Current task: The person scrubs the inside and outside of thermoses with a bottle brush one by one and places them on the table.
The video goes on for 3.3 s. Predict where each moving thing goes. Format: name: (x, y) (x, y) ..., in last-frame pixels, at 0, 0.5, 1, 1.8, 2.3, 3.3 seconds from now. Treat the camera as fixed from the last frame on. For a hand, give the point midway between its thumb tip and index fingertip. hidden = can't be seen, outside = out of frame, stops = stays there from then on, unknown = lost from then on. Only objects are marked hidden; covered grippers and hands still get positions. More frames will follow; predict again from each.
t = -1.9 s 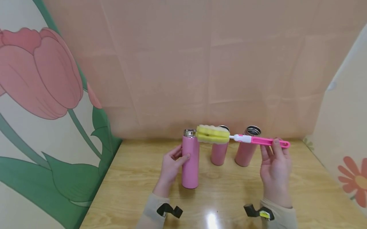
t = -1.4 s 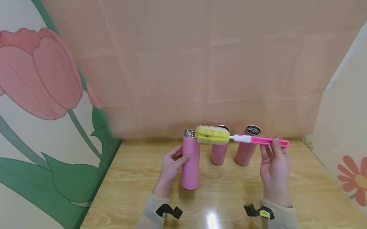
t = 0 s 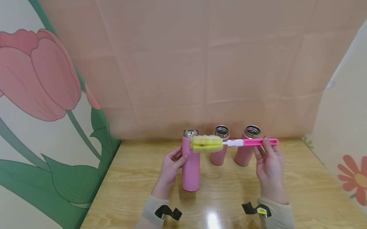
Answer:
pink bottle brush with yellow sponge: (239, 142) (237, 145) (238, 145) (236, 148) (231, 155) (229, 162)
right hand: (271, 137) (268, 137) (269, 137) (265, 137) (257, 140) (251, 144)

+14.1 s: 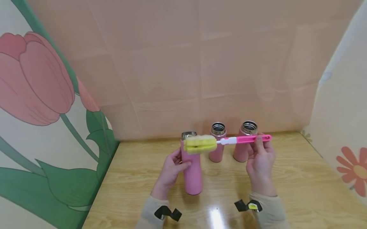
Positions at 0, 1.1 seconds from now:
pink thermos: (192, 163) (187, 157)
pink bottle brush with yellow sponge: (232, 141) (225, 159)
left hand: (196, 153) (190, 149)
right hand: (266, 134) (249, 140)

